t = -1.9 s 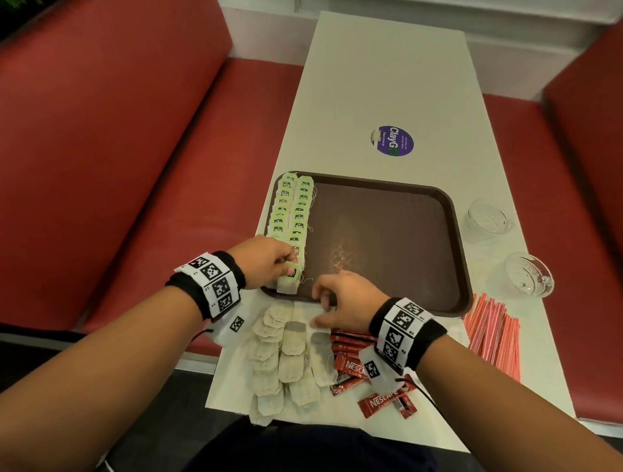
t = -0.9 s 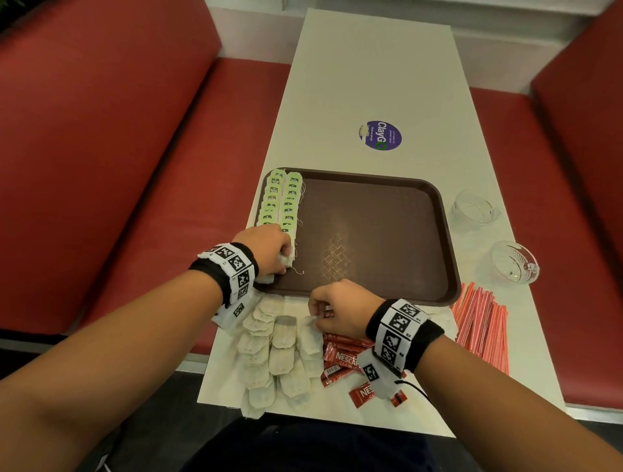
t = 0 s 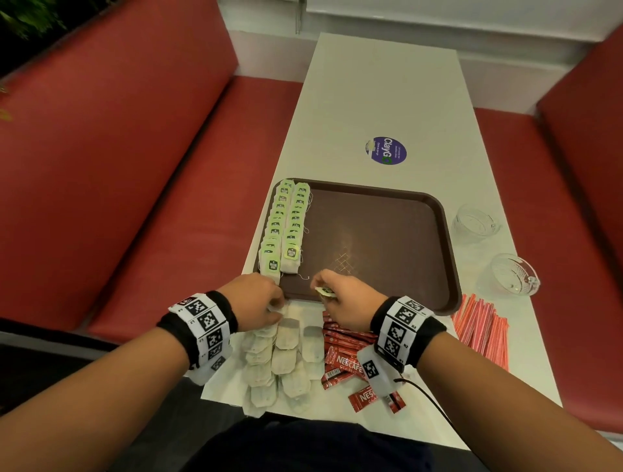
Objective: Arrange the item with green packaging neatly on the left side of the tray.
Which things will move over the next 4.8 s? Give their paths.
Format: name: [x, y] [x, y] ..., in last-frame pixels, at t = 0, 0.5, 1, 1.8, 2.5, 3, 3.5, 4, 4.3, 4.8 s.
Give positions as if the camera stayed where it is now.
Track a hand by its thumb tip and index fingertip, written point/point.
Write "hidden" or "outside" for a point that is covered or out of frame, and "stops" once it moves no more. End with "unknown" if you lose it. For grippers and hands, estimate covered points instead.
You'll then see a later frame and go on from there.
green-tagged tea bag: [325, 291] [321, 282] [330, 265] [322, 280] [304, 257] [284, 276] stops
green-tagged tea bag: [277, 308] [300, 284] [288, 269] [292, 273] [288, 270] hidden hidden hidden hidden hidden
left hand: [281, 313]/[279, 308] [304, 273]/[305, 276] [286, 261]/[285, 262] [305, 255]/[289, 249] [301, 248]/[303, 249] [287, 266]/[287, 257] [301, 271]/[283, 262] [278, 315]/[277, 301] [280, 321]/[278, 305] [281, 296]/[284, 295]
right hand: [327, 301]/[314, 291] [304, 290]/[302, 285] [319, 269]/[318, 271] [323, 274]/[323, 272] [314, 284]/[320, 263] [335, 293]/[325, 297] [333, 296]/[327, 298] [298, 333]/[298, 319] [286, 353]/[283, 331] [296, 324]/[307, 322]

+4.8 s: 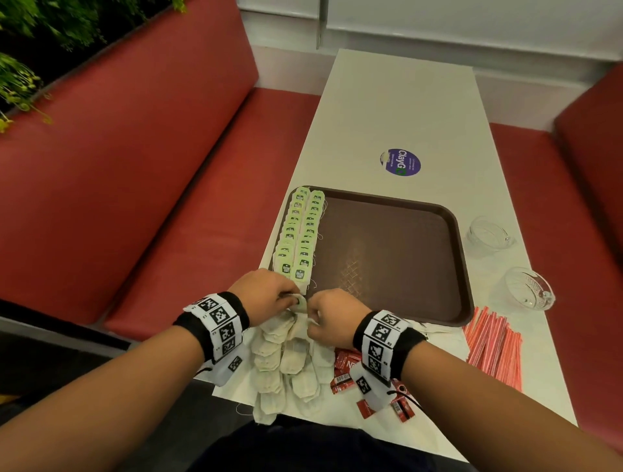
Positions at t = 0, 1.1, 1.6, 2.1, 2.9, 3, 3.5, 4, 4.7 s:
green-tagged tea bag: [297, 304] [333, 210] [337, 209] [332, 200] [331, 201] [333, 201] [336, 198] [331, 193] [331, 193]
green-tagged tea bag: [311, 319] [366, 255] [368, 257] [369, 255] [371, 258] [371, 258] [365, 254] [365, 241] [332, 204]
left hand: [295, 298]/[298, 298] [330, 217]/[325, 208] [336, 209]/[334, 203] [335, 213]/[319, 204] [333, 206]/[316, 196] [334, 205]/[323, 193] [341, 202]/[337, 198] [361, 239]/[361, 236] [329, 199]/[324, 193]
right hand: [309, 327]/[319, 325] [359, 262]/[366, 251] [363, 260]/[366, 264] [364, 260]/[371, 262] [366, 263]/[373, 264] [367, 263]/[374, 264] [358, 259]/[363, 259] [357, 250]/[362, 250] [359, 308]/[356, 308]

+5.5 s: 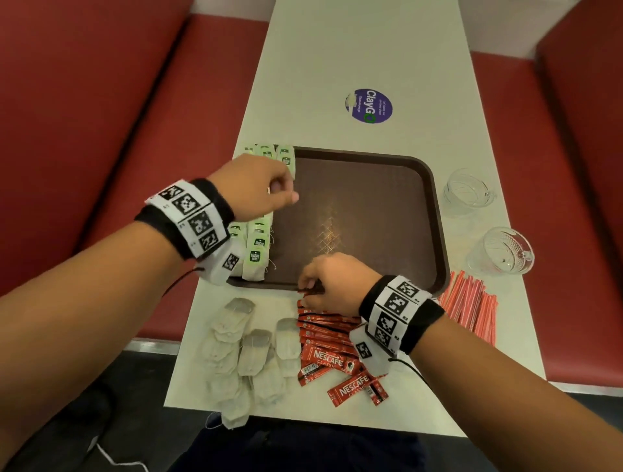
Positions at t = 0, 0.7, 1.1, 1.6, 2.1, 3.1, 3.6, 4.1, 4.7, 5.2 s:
green-tagged tea bag: [235, 317] [237, 315] [247, 315] [249, 285] [283, 234] [287, 174] [285, 168] [283, 159] hidden hidden
green-tagged tea bag: hidden hidden [279, 320] [287, 273] [312, 240] [329, 217] [324, 210] [316, 202] [286, 180] [284, 181]
left hand: [298, 195]/[289, 195] [222, 332]/[237, 312] [224, 311]/[240, 306] [252, 275]/[266, 270] [276, 240]/[275, 239] [289, 158]/[277, 157] [323, 151]/[310, 164] [310, 190]/[308, 191] [282, 168]/[270, 157] [297, 177]/[278, 173]
right hand: [304, 300]/[301, 288] [289, 362]/[279, 331] [280, 318]/[277, 316] [266, 282]/[274, 270] [285, 240]/[288, 239] [318, 222]/[325, 222] [315, 210]/[321, 212] [310, 216]/[315, 214] [316, 291]/[315, 284] [317, 287]/[317, 285]

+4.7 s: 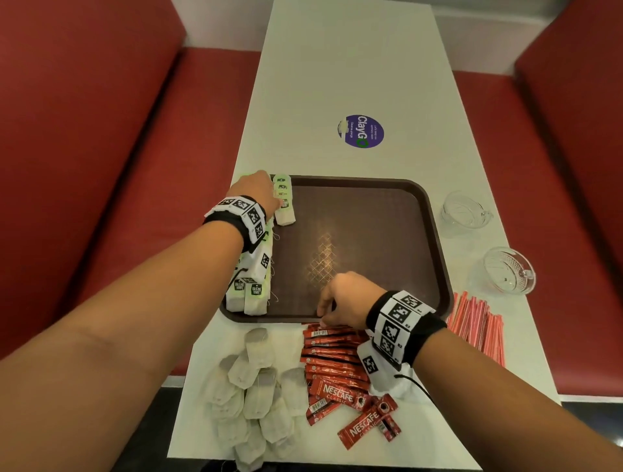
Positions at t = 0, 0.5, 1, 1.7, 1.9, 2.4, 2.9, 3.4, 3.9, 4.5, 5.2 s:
green-tagged tea bag: [259, 347] [259, 347] [259, 347] [249, 366] [253, 359] [274, 304] [297, 259] [282, 216] [283, 214] [284, 209] hidden
green-tagged tea bag: hidden hidden hidden [258, 351] [269, 348] [302, 299] [322, 269] [335, 271] [325, 264] [320, 254] [282, 226]
left hand: [280, 198]/[268, 188] [295, 207]/[277, 204] [259, 323]/[259, 317] [241, 383]/[250, 368] [243, 374]/[249, 364] [269, 308]/[271, 305] [292, 269]/[285, 273] [280, 220]/[265, 201] [296, 221]/[279, 216] [318, 243]/[318, 243] [281, 213]/[276, 210]
right hand: [321, 323]/[320, 316] [322, 319]/[321, 316] [276, 362]/[272, 342] [271, 356]/[280, 359] [273, 356]/[286, 355] [291, 308]/[293, 296] [303, 269]/[302, 262] [331, 273]/[336, 277] [324, 261]/[320, 256] [315, 260]/[326, 245] [327, 319]/[327, 317]

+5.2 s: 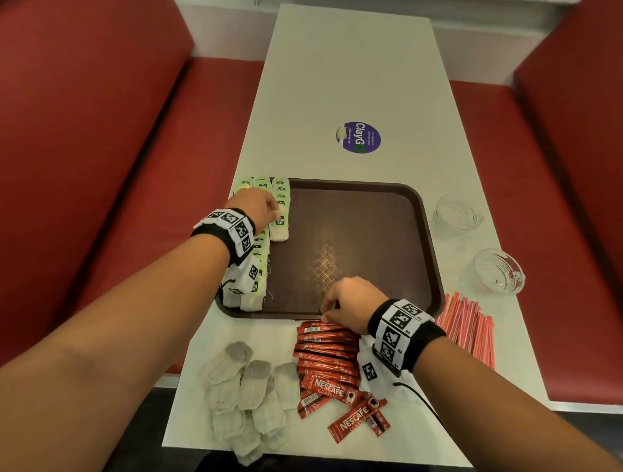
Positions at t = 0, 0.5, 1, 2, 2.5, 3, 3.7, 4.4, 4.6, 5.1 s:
green-tagged tea bag: hidden hidden hidden [232, 340] [240, 333] [271, 285] [299, 261] [301, 254] [307, 256] [308, 262]
green-tagged tea bag: hidden hidden hidden hidden hidden [274, 307] [271, 320] [280, 255] [276, 247] [281, 233]
green-tagged tea bag: hidden hidden hidden hidden [267, 324] [294, 285] [313, 263] [307, 258] [312, 260] [317, 264]
left hand: [279, 214]/[274, 211] [296, 221]/[275, 217] [237, 400]/[234, 376] [229, 374]/[238, 331] [233, 314]/[242, 307] [268, 280]/[276, 276] [271, 338]/[277, 314] [282, 241]/[287, 242] [278, 239]/[281, 238] [289, 218]/[278, 203]
right hand: [321, 316]/[321, 315] [317, 315]/[323, 315] [262, 405]/[275, 378] [259, 376]/[260, 345] [259, 333]/[275, 334] [277, 294]/[280, 296] [298, 270]/[309, 270] [290, 263]/[294, 263] [300, 263]/[304, 254] [307, 266]/[311, 269]

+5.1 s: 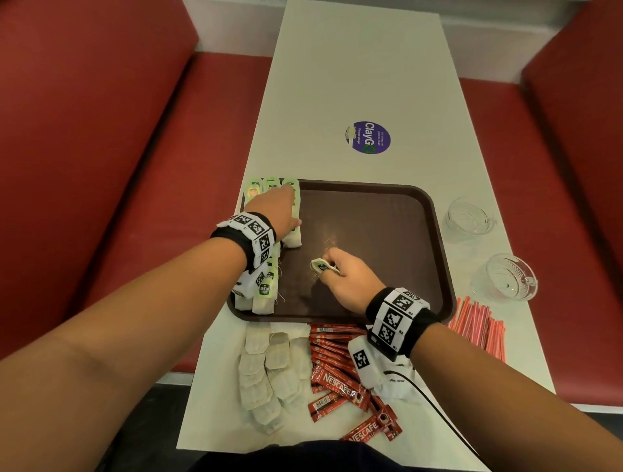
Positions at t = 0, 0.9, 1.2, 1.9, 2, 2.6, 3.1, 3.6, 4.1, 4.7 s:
green-tagged tea bag: [320, 266] [320, 250] [303, 243] [289, 246] [291, 249] hidden hidden hidden hidden hidden
green-tagged tea bag: [330, 268] [336, 253] [333, 251] [328, 256] [327, 254] [315, 250] [286, 260] [289, 255] [285, 263] [285, 263]
green-tagged tea bag: [278, 350] [278, 350] [278, 350] [278, 350] [278, 350] [278, 350] [278, 350] [278, 350] [280, 345] [317, 314]
left hand: [299, 220]/[288, 205] [317, 247]/[317, 247] [300, 233]/[299, 234] [296, 231]/[281, 224] [305, 237]/[284, 229] [318, 250]/[312, 249] [289, 256]/[289, 250] [303, 238]/[287, 226] [293, 255]/[284, 256] [262, 351]/[267, 333]
right hand: [320, 270]/[324, 273] [313, 257]/[321, 259] [316, 254]/[317, 250] [325, 263]/[325, 261] [319, 258]/[322, 257] [306, 259]/[319, 263] [292, 314]/[301, 294] [280, 377]/[275, 339] [286, 349]/[289, 344] [313, 320]/[328, 326]

